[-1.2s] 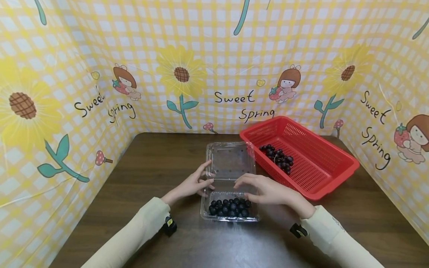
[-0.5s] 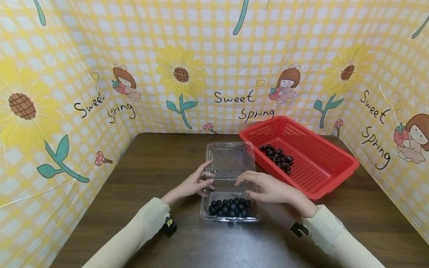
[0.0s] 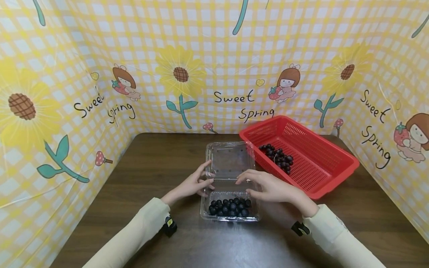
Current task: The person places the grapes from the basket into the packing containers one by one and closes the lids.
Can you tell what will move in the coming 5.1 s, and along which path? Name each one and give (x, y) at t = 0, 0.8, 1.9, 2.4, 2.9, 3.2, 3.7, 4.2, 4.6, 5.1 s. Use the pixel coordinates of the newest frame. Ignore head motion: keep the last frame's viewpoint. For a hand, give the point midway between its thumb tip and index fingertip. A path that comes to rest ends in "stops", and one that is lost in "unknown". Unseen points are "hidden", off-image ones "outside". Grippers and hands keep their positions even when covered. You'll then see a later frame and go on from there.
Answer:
right hand: (234, 187) (236, 183) (242, 179) (243, 176) (244, 176) (244, 175) (249, 169) (259, 158) (268, 156) (275, 158)

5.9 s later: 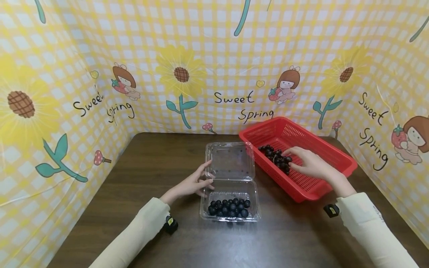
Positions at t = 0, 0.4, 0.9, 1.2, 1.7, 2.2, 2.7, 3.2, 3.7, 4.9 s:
right hand: (278, 159) (276, 160) (276, 162) (276, 162) (275, 165) (274, 167) (275, 169) (272, 170) stops

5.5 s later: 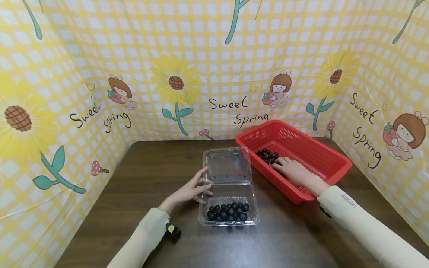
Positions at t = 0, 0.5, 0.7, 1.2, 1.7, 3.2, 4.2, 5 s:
right hand: (266, 172) (266, 172) (266, 172) (267, 170) (268, 171) (268, 168) (268, 161) (269, 158)

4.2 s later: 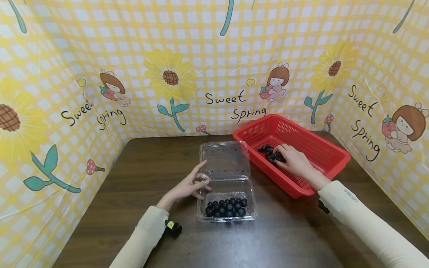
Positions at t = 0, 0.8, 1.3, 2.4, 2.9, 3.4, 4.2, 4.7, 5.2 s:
bunch of dark grapes: (273, 154) (274, 154) (277, 153) (281, 149) (281, 148) (283, 146) (284, 142) (286, 139) (288, 137)
right hand: (266, 157) (267, 154) (268, 151) (272, 144) (272, 141) (275, 137) (276, 132) (278, 130) (279, 126)

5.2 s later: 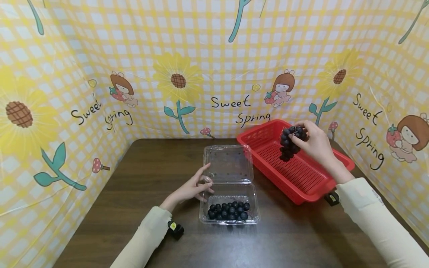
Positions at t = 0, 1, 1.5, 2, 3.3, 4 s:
bunch of dark grapes: (292, 142) (294, 138) (292, 137) (290, 135) (285, 134) (282, 135)
right hand: (284, 131) (288, 126) (287, 124) (284, 122) (280, 120) (276, 123)

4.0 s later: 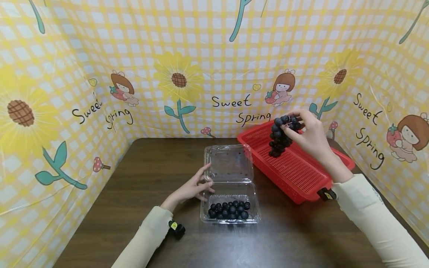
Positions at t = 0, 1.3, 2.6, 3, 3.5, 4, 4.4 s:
bunch of dark grapes: (283, 135) (276, 139) (270, 146) (268, 147) (267, 151) (267, 152) (265, 154)
right hand: (277, 122) (270, 127) (265, 134) (263, 135) (263, 139) (262, 140) (260, 143)

